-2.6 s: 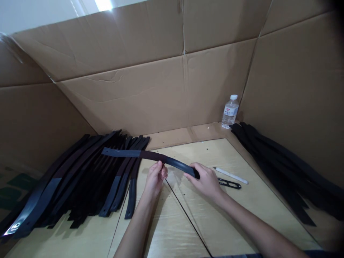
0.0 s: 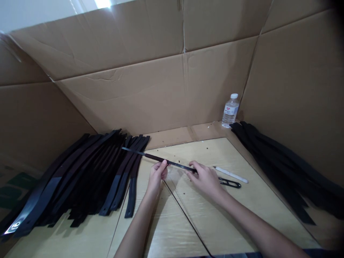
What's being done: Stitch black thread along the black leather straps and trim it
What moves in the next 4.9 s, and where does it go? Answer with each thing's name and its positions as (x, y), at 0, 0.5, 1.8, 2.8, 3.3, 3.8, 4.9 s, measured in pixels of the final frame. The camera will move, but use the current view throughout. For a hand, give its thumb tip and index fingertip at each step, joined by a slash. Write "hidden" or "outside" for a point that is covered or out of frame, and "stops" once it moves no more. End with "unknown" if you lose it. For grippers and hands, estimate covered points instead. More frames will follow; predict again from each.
left hand: (166, 161)/(169, 167) (167, 161)/(165, 171) (165, 161)/(162, 172) (161, 158)/(166, 168) (162, 160)/(165, 168) (159, 159)/(162, 168) (162, 158)/(171, 168)

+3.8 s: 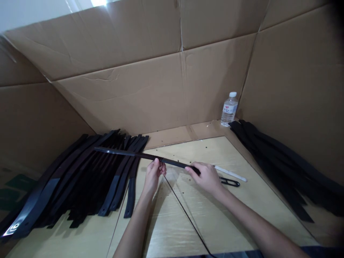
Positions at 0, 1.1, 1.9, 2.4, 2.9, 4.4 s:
black thread: (184, 210) (187, 214) (190, 213) (189, 214) (190, 214) (192, 212)
left hand: (158, 159)/(161, 168) (160, 158)/(170, 167) (166, 162)/(167, 172) (165, 161)/(170, 170) (168, 161)/(172, 172) (166, 160)/(171, 159)
right hand: (187, 168)/(191, 172) (191, 167)/(194, 165) (191, 170)/(193, 163) (189, 168)/(191, 164) (193, 169)/(195, 166) (188, 170)/(191, 170)

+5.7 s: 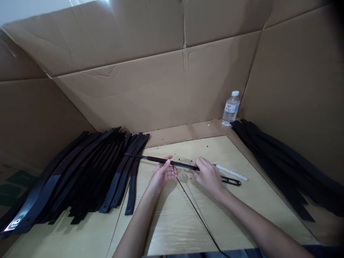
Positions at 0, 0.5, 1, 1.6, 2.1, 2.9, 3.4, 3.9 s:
curved black strap with thread-wrapped middle: (160, 161) (161, 160) (162, 160) (164, 163) (163, 169) (165, 180) (171, 186) (173, 187)
black thread: (196, 211) (197, 211) (198, 211) (201, 213) (202, 215) (204, 214) (217, 226) (220, 231)
left hand: (170, 160)/(172, 157) (173, 163)/(172, 158) (174, 164)/(172, 156) (174, 162)/(175, 161) (177, 165)/(175, 164) (176, 179)/(173, 174) (186, 182)/(183, 178) (189, 185)/(186, 176)
right hand: (194, 169)/(197, 169) (199, 169)/(192, 164) (190, 165)/(192, 163) (190, 166)/(193, 161) (193, 167)/(196, 166) (230, 186)/(227, 177) (242, 183)/(238, 181) (246, 188)/(239, 182)

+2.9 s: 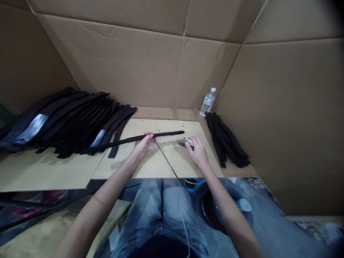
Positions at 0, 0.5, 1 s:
black thread: (167, 160) (173, 164) (174, 165)
left hand: (153, 136)/(151, 135) (159, 136)/(158, 135) (161, 136)/(160, 133)
right hand: (187, 144)/(187, 140) (196, 146)/(194, 146) (196, 147)/(195, 145)

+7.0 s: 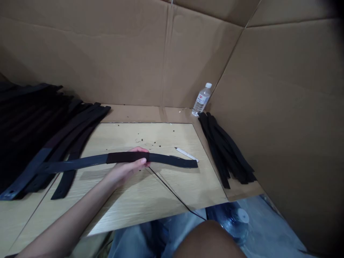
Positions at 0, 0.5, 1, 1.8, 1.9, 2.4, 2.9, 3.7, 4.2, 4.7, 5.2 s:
curved black strap with thread-wrapped middle: (129, 157) (128, 157) (125, 156) (128, 150) (128, 150) (130, 148) (132, 158) (131, 158) (127, 160) (134, 159) (135, 158)
black thread: (173, 193) (173, 193) (174, 196) (169, 188) (169, 188) (169, 188) (171, 189) (172, 189) (171, 189) (174, 187) (175, 186)
left hand: (146, 159)/(146, 154) (145, 159)/(146, 153) (143, 159)/(144, 153) (142, 150)/(148, 160) (142, 149)/(149, 160) (145, 148)/(150, 159) (150, 158)/(151, 153) (143, 151)/(150, 153) (148, 159)/(149, 151) (149, 158)/(153, 153) (143, 155)/(152, 153)

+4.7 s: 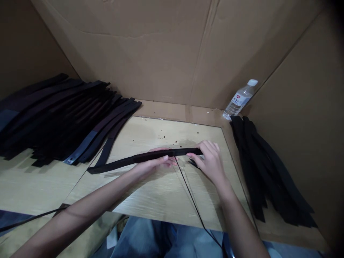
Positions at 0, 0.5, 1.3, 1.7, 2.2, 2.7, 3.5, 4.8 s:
curved black strap with thread-wrapped middle: (155, 154) (156, 153) (164, 165) (163, 167) (170, 161) (177, 157) (180, 168) (204, 181)
black thread: (190, 195) (191, 194) (200, 201) (205, 210) (211, 205) (220, 218) (221, 216) (231, 239)
left hand: (168, 157)/(173, 153) (164, 153)/(172, 152) (179, 214)/(186, 208) (161, 178)/(163, 165) (169, 163)/(168, 157) (169, 156)/(162, 156) (175, 169)/(170, 165) (229, 202)/(226, 185)
right hand: (188, 154)/(196, 152) (191, 153)/(198, 152) (198, 147)/(196, 142) (203, 145)/(201, 143) (229, 160)/(230, 161) (233, 181)/(234, 178) (244, 176)/(245, 175) (253, 182)/(244, 178)

